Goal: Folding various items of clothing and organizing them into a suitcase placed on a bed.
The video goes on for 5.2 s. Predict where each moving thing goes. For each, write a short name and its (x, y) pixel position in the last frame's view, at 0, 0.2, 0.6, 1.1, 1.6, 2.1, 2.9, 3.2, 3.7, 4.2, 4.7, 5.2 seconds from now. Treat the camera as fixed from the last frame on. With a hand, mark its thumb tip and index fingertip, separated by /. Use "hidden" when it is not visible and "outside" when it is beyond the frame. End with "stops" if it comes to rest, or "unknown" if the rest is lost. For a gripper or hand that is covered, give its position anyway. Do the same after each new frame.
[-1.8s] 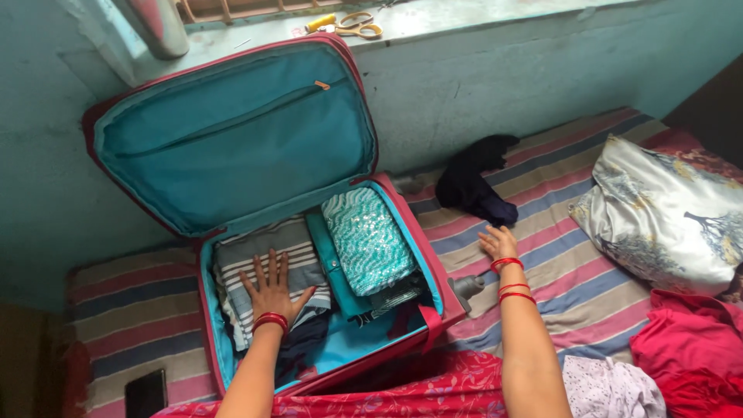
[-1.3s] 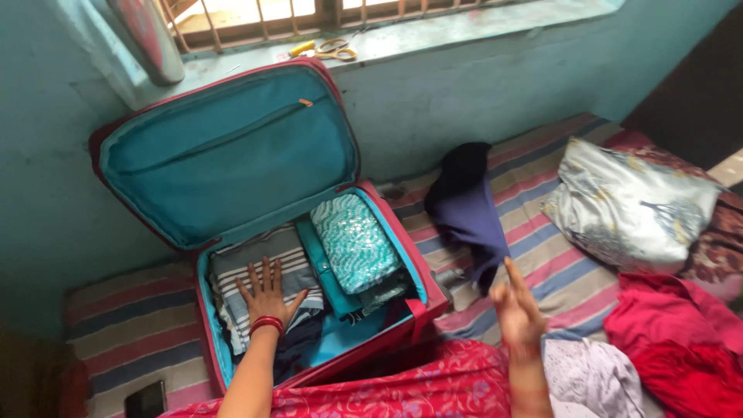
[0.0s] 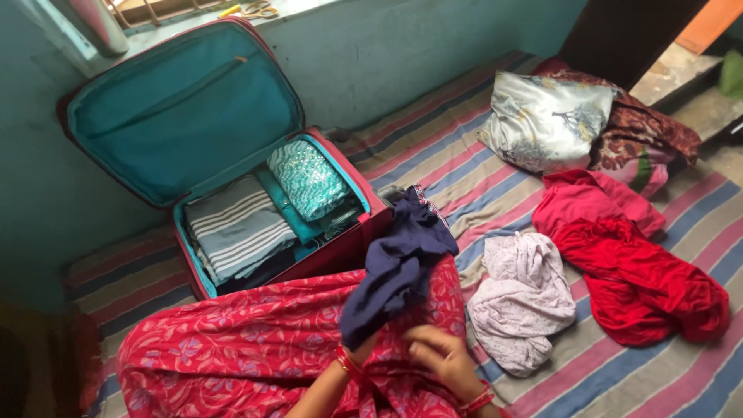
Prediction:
navy blue embroidered top: (397, 267) (398, 286) (390, 302) (422, 325) (428, 311) (417, 313) (405, 301) (407, 308) (415, 309) (430, 296) stops
left hand: (385, 308)/(390, 290) (360, 330)/(375, 316) (331, 364)/(332, 337) (262, 354)/(259, 318) (331, 264)/(338, 262) (315, 270)/(320, 263) (316, 273)/(316, 258) (311, 276)/(307, 265) (326, 268)/(309, 254) (379, 315)/(385, 322) (391, 328)/(373, 337) (376, 317)/(384, 313)
right hand: (412, 356)/(404, 344) (435, 329)/(436, 310) (446, 252)/(442, 236) (616, 300)/(672, 292) (505, 318)/(519, 304) (443, 338)/(447, 321) (458, 316)/(474, 278) (456, 309)/(471, 276) (452, 319)/(459, 285) (380, 365)/(388, 302) (409, 344)/(415, 322) (371, 360)/(370, 346)

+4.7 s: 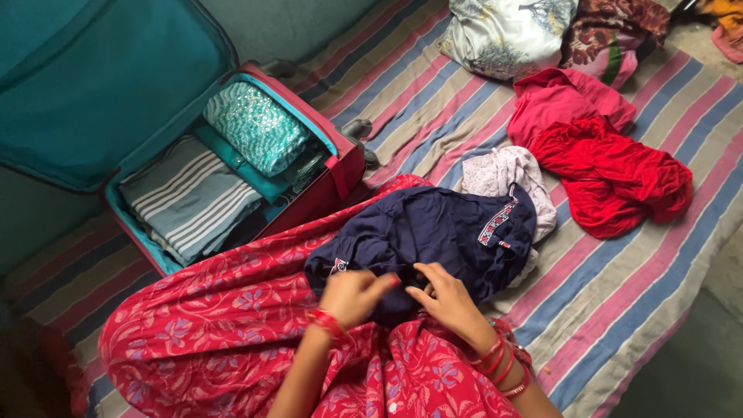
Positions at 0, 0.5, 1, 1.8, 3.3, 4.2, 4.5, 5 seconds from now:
navy blue embroidered top: (427, 242) (429, 248) (412, 243) (324, 269) (323, 272) (354, 259) (433, 213) (511, 51)
left hand: (392, 280)/(375, 291) (375, 272)/(382, 266) (315, 242)/(321, 229) (127, 249)/(138, 240) (148, 272)/(156, 261) (168, 228)/(153, 214) (175, 130)/(178, 130) outside
right hand: (412, 290)/(414, 268) (379, 317)/(375, 304) (462, 271)/(462, 247) (520, 245)/(523, 233) (495, 267)/(481, 258) (619, 208)/(614, 203) outside unknown

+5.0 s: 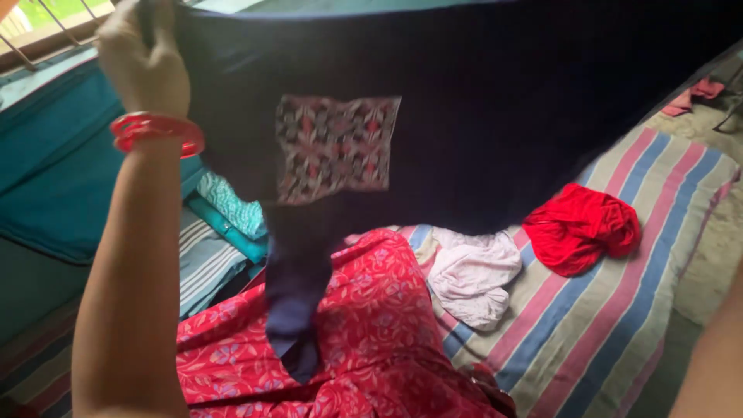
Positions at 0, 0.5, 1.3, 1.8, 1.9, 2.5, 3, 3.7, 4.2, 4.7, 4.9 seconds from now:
navy blue embroidered top: (430, 122) (456, 245) (431, 296) (418, 286) (413, 288) (408, 282) stops
left hand: (157, 13)/(163, 12) (285, 313)/(285, 322) (292, 365)/(299, 371) (290, 347)/(296, 343) (290, 348)/(296, 343) (295, 345)/(309, 339) (305, 349)/(312, 344) (297, 344)/(306, 339) (299, 342)/(307, 324) (321, 358)/(313, 341) (308, 350)/(304, 338)

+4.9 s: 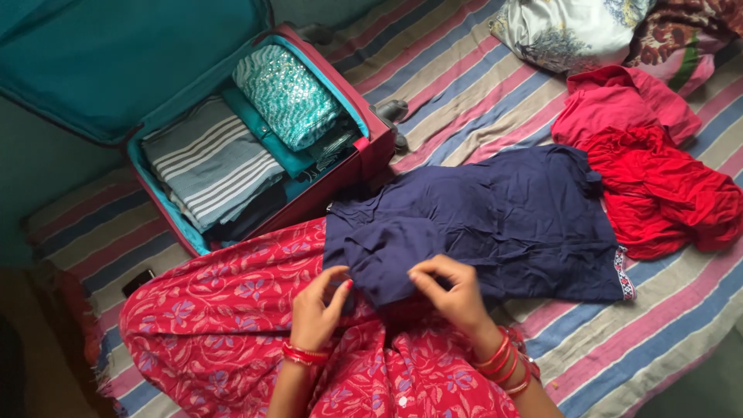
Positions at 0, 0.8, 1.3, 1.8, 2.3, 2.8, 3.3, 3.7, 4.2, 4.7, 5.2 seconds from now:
left hand: (348, 284)/(344, 269) (348, 295)/(350, 278) (318, 298)/(319, 294) (325, 297)/(319, 293) (324, 292)/(314, 292) (320, 290)/(311, 284) (375, 311)/(378, 299) (443, 319)/(460, 297) (426, 281)/(433, 265) (422, 276)/(425, 248) (413, 275)/(412, 247)
right hand: (413, 281)/(410, 273) (504, 260)/(533, 215) (487, 240)/(489, 209) (483, 257)/(489, 226) (512, 228)/(518, 221) (501, 275)/(500, 266) (490, 266)/(491, 264) (551, 227)/(568, 207) (543, 250)/(547, 219) (510, 272)/(510, 248) (502, 267)/(500, 245)

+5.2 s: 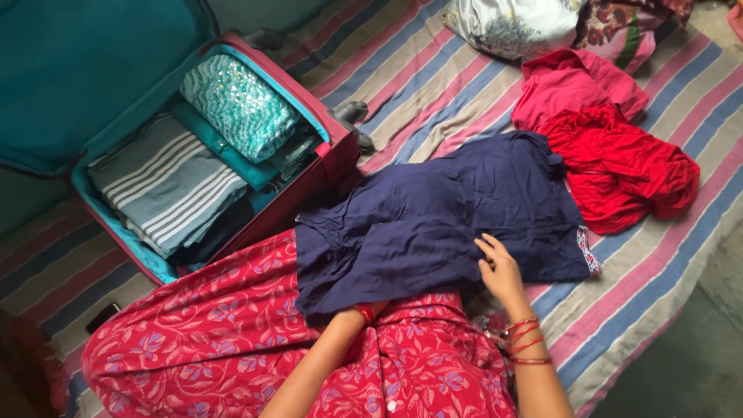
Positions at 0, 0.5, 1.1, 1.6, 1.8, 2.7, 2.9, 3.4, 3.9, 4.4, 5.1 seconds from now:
navy blue embroidered top: (439, 223) (443, 222) (444, 221) (443, 224) (444, 227) (447, 220) (449, 219) (454, 222) (462, 221) (459, 208) (451, 219)
left hand: (396, 276)/(392, 248) (396, 271)/(396, 247) (389, 286)/(394, 278) (326, 316)/(329, 304) (309, 319)/(301, 312) (313, 241)/(304, 230) (325, 226)/(319, 215) (312, 211)/(314, 199) (285, 116)/(298, 104) (294, 62)/(311, 57) (318, 323)/(325, 318)
right hand: (482, 259)/(479, 238) (387, 228)/(388, 220) (375, 214)/(384, 211) (386, 218)/(383, 207) (389, 218)/(386, 204) (379, 235)/(379, 225) (380, 233)/(380, 224) (382, 237)/(379, 221) (384, 238)/(381, 222) (384, 235)/(381, 223) (491, 182)/(480, 178)

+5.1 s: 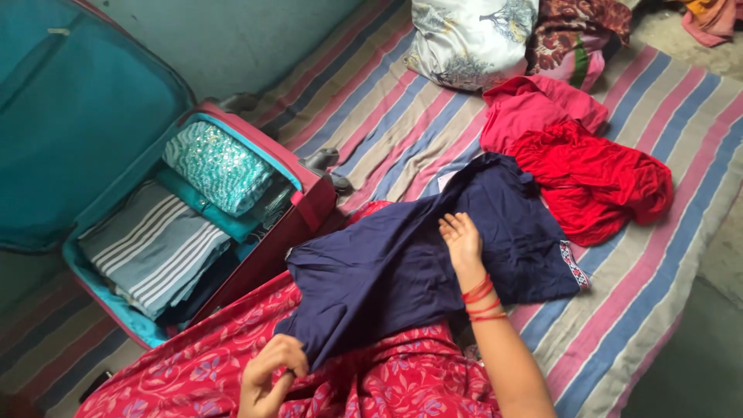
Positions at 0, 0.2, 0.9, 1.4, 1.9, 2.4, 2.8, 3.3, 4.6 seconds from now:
navy blue embroidered top: (424, 258) (425, 261) (411, 270) (412, 273) (410, 272) (416, 273) (418, 277) stops
left hand: (293, 380)/(298, 374) (286, 387)/(291, 379) (274, 384)/(278, 380) (269, 384)/(274, 377) (276, 379)/(287, 367) (291, 392)/(305, 373) (282, 308)/(278, 292) (312, 248)/(310, 246) (297, 254)/(310, 251)
right hand: (464, 215)/(454, 212) (475, 195)/(471, 196) (541, 206)/(570, 200) (526, 214)/(553, 205) (556, 214)/(553, 216) (516, 215)/(532, 199) (527, 241)/(544, 229) (408, 283)/(402, 273) (383, 301)/(374, 282)

